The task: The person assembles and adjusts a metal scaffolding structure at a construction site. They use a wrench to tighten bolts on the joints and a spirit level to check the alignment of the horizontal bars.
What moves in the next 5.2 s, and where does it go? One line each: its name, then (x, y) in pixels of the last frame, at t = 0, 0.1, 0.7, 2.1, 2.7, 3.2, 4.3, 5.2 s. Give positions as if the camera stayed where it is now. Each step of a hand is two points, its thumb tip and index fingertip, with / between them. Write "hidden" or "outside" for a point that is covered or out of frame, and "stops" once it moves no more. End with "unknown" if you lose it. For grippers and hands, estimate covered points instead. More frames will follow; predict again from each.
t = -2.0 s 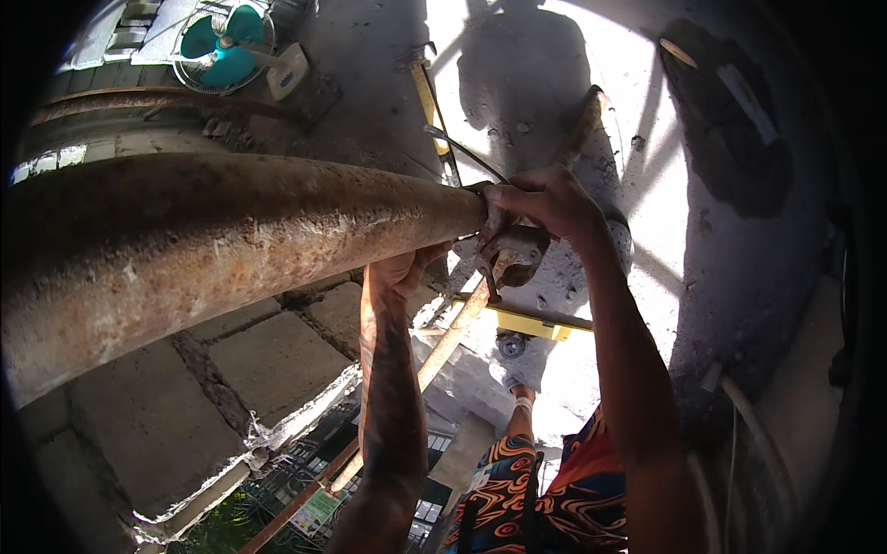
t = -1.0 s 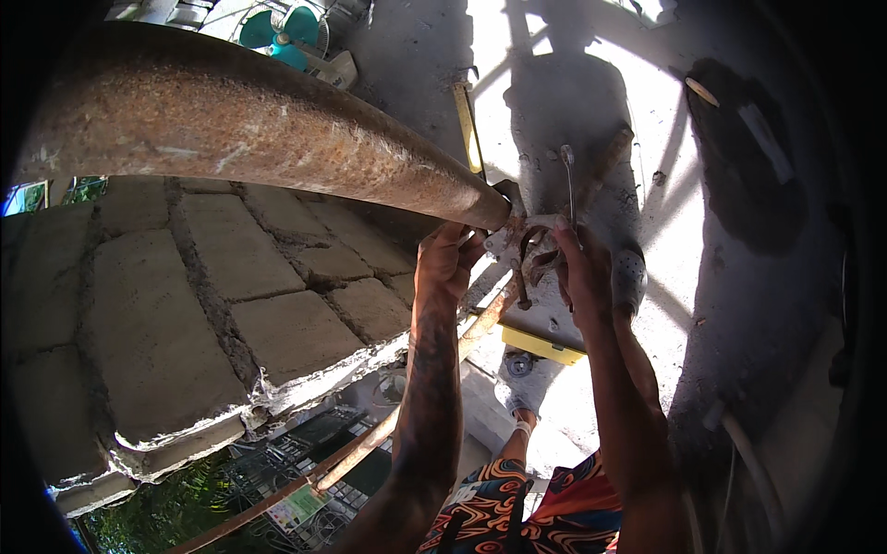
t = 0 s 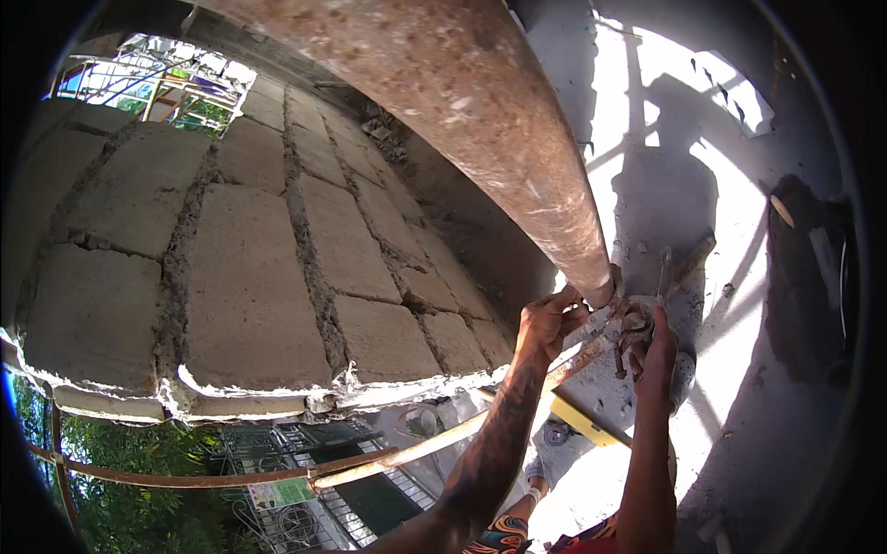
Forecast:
metal combination wrench: (661, 281) (660, 280) (658, 277) (658, 277) (658, 279) (662, 285) (641, 301) (646, 299)
left hand: (569, 283)/(575, 295) (567, 284)/(572, 294) (559, 281)/(565, 283) (562, 281)/(569, 282) (560, 281)/(572, 287) (562, 283)/(573, 286) (565, 277)/(577, 272) (623, 340)/(629, 325)
right hand: (659, 303)/(642, 326) (656, 302)/(641, 328) (652, 295)/(634, 316) (653, 298)/(631, 314) (655, 299)/(634, 314) (656, 300)/(642, 312) (642, 321)/(627, 328) (644, 329)/(636, 339)

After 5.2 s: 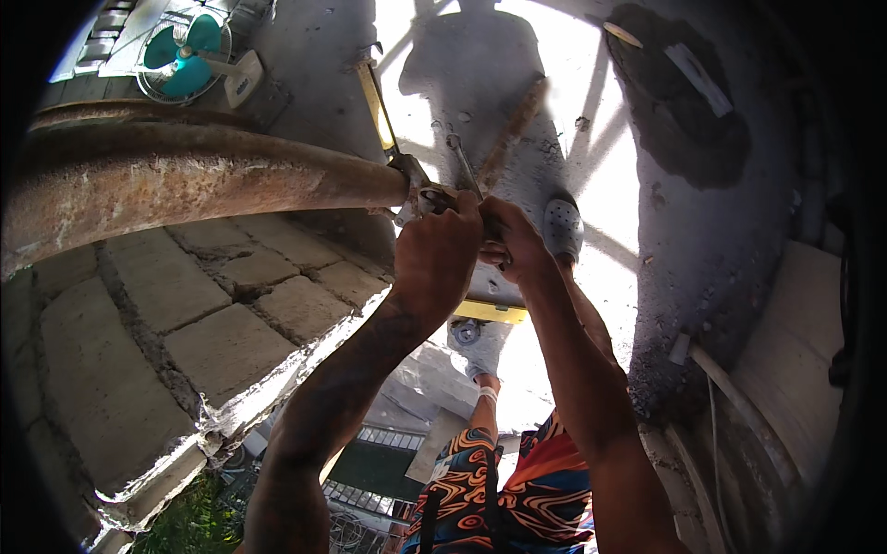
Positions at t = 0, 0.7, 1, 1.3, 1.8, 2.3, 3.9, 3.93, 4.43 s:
rusty scaffold swivel clamp: (430, 197) (443, 207) (444, 205) (441, 204) (444, 203) (434, 201) (463, 196) (463, 193) (459, 182)
long rusty steel pipe: hidden (432, 271) (444, 262) (477, 290) (491, 331) (475, 313) (392, 378) (389, 384) (393, 377)
left hand: (456, 228)/(455, 209) (444, 285)/(418, 271) (448, 296)/(438, 284) (468, 328)/(458, 316) (473, 370)/(463, 350) (450, 292)/(473, 319) (470, 243)/(467, 239) stops
right hand: (482, 204)/(477, 219) (485, 212)/(477, 218) (480, 215)/(488, 225) (478, 215)/(479, 228) (471, 199)/(477, 211) (462, 209)/(464, 207) (516, 187)/(498, 191) (508, 187)/(487, 189) (511, 179)/(470, 176)

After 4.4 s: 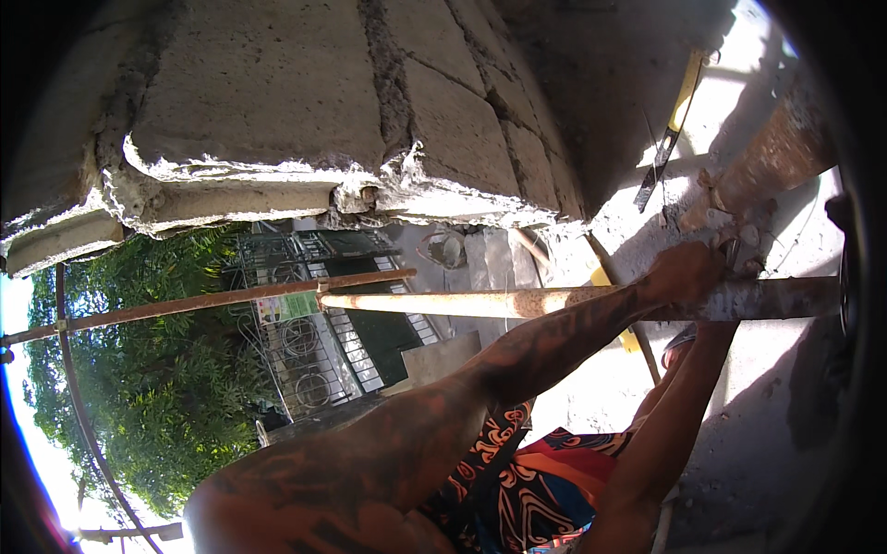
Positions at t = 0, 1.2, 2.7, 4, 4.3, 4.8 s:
metal combination wrench: hidden hidden hidden (776, 264) (771, 272) (765, 283)
rusty scaffold swivel clamp: (728, 229) (718, 224) (711, 211) (716, 206) (718, 208) (710, 202)
long rusty steel pipe: (554, 301) (504, 281) (689, 252) (686, 239) (697, 245) (695, 241)
left hand: (711, 278)/(706, 276) (701, 295)/(656, 273) (686, 274)/(657, 264) (676, 258)/(652, 252) (690, 270)/(684, 243) (683, 265)/(688, 238)
right hand: (755, 270)/(739, 235) (757, 283)/(748, 261) (766, 279)/(745, 240) (754, 276)/(734, 234) stops

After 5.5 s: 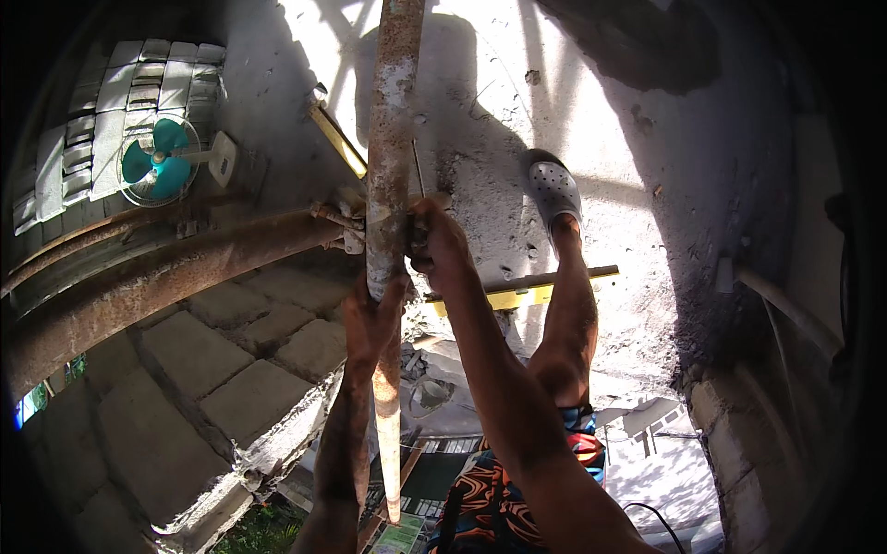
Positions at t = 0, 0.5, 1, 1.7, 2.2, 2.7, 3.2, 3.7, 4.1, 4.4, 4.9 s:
metal combination wrench: (420, 176) (434, 167) (424, 178) (451, 179) (444, 174) (432, 185) hidden hidden hidden (457, 193) (451, 195)
rusty scaffold swivel clamp: (353, 230) (354, 226) (397, 225) (418, 234) (415, 230) (367, 227) (374, 224) (369, 226) (365, 228) (369, 228) (377, 230)
long rusty steel pipe: (384, 263) (387, 261) (361, 259) (379, 258) (377, 252) (393, 260) (400, 274) (400, 277) (394, 271) (389, 279) (399, 182)
left hand: (398, 278)/(392, 279) (403, 280)/(393, 275) (372, 279)/(368, 280) (399, 282)/(359, 228) (398, 272)/(374, 239) (411, 278)/(390, 261) (419, 300)/(393, 284) (414, 300)/(391, 287) (412, 292)/(390, 283) (404, 291)/(380, 270) (369, 258)/(356, 248)
right hand: (419, 205)/(406, 220) (417, 201)/(405, 222) (408, 209)/(393, 209) (424, 220)/(404, 219) (425, 214)/(404, 214) (420, 210)/(405, 217) (414, 186)/(392, 199) (408, 202)/(391, 217) (423, 196)/(406, 206) (425, 197)/(396, 195) (423, 200)/(397, 203)

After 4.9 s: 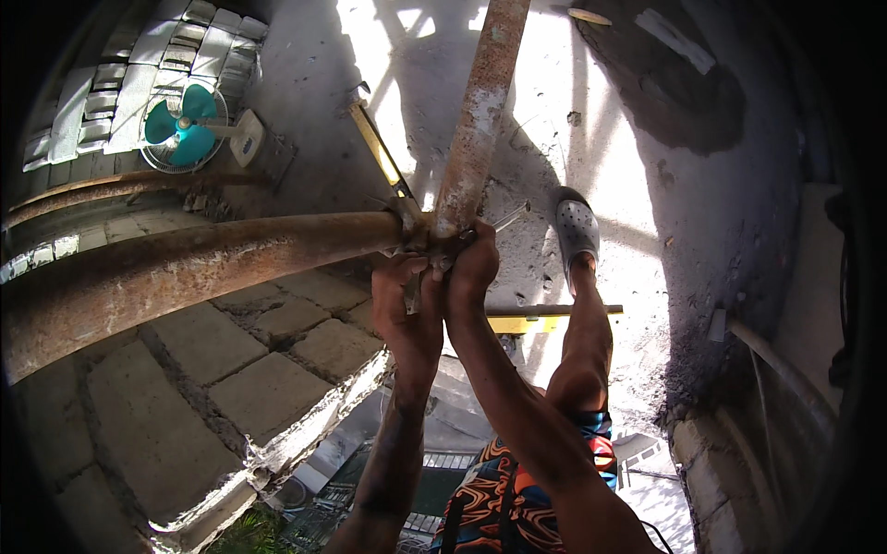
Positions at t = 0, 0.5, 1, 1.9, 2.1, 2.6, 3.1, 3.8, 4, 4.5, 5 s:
metal combination wrench: (504, 223) (495, 214) (491, 209) (506, 204) (514, 209) (578, 251) (532, 208) (506, 199) (503, 195) (516, 274) (493, 266)
long rusty steel pipe: (457, 201) (454, 192) (433, 281) (444, 299) stops
left hand: (431, 270)/(420, 258) (439, 287)/(451, 251) (436, 295)/(396, 273) (459, 324)/(449, 335) (459, 324)/(450, 335) stops
right hand: (478, 222)/(452, 220) (476, 218)/(451, 222) (475, 214)/(445, 211) (498, 209)/(480, 209) (502, 213)/(484, 213) (507, 263)/(504, 254) (491, 257)/(489, 254) (493, 229)/(488, 259) (500, 231)/(491, 257) (517, 290)/(497, 292) (490, 281)/(479, 286)

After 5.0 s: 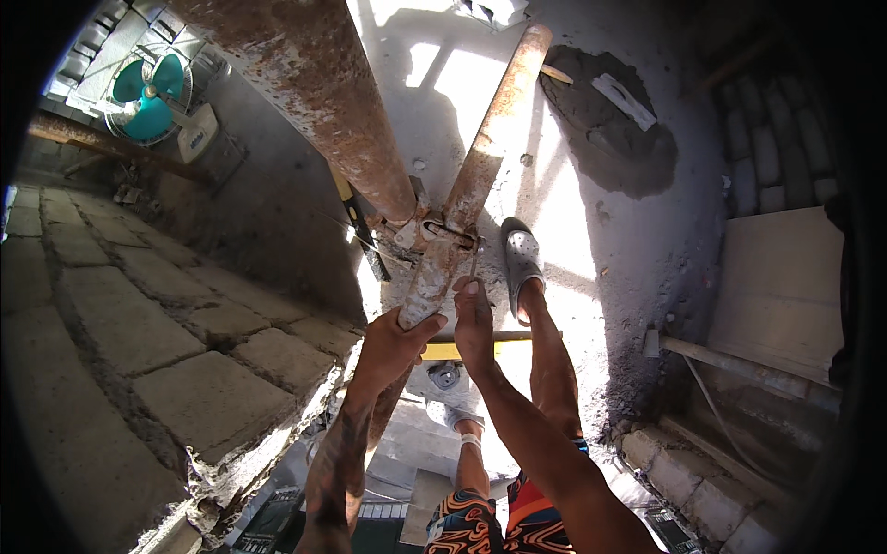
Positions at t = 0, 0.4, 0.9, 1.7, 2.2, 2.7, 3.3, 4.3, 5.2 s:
metal combination wrench: (473, 269) (472, 274) (530, 198) (490, 305) (471, 255) (461, 291) (492, 260) (531, 189) (549, 269)
long rusty steel pipe: (425, 294) (427, 291) (428, 290) (424, 293) (422, 296) (424, 294) (427, 291) (383, 401) (387, 400)
left hand: (441, 320)/(427, 333) (443, 318)/(427, 334) (443, 319)/(426, 335) (442, 318)/(426, 333) (438, 318)/(426, 331) (440, 316)/(427, 331) (442, 317)/(427, 334) (450, 314)/(433, 313) (468, 314)/(441, 297)
right hand: (472, 281)/(454, 291) (455, 294)/(468, 273) (564, 173)/(541, 203) (497, 352)/(518, 308) (476, 234)/(465, 254) (439, 332)/(438, 341) (507, 238)/(525, 253) (575, 152)/(568, 158) (600, 288)/(586, 277)

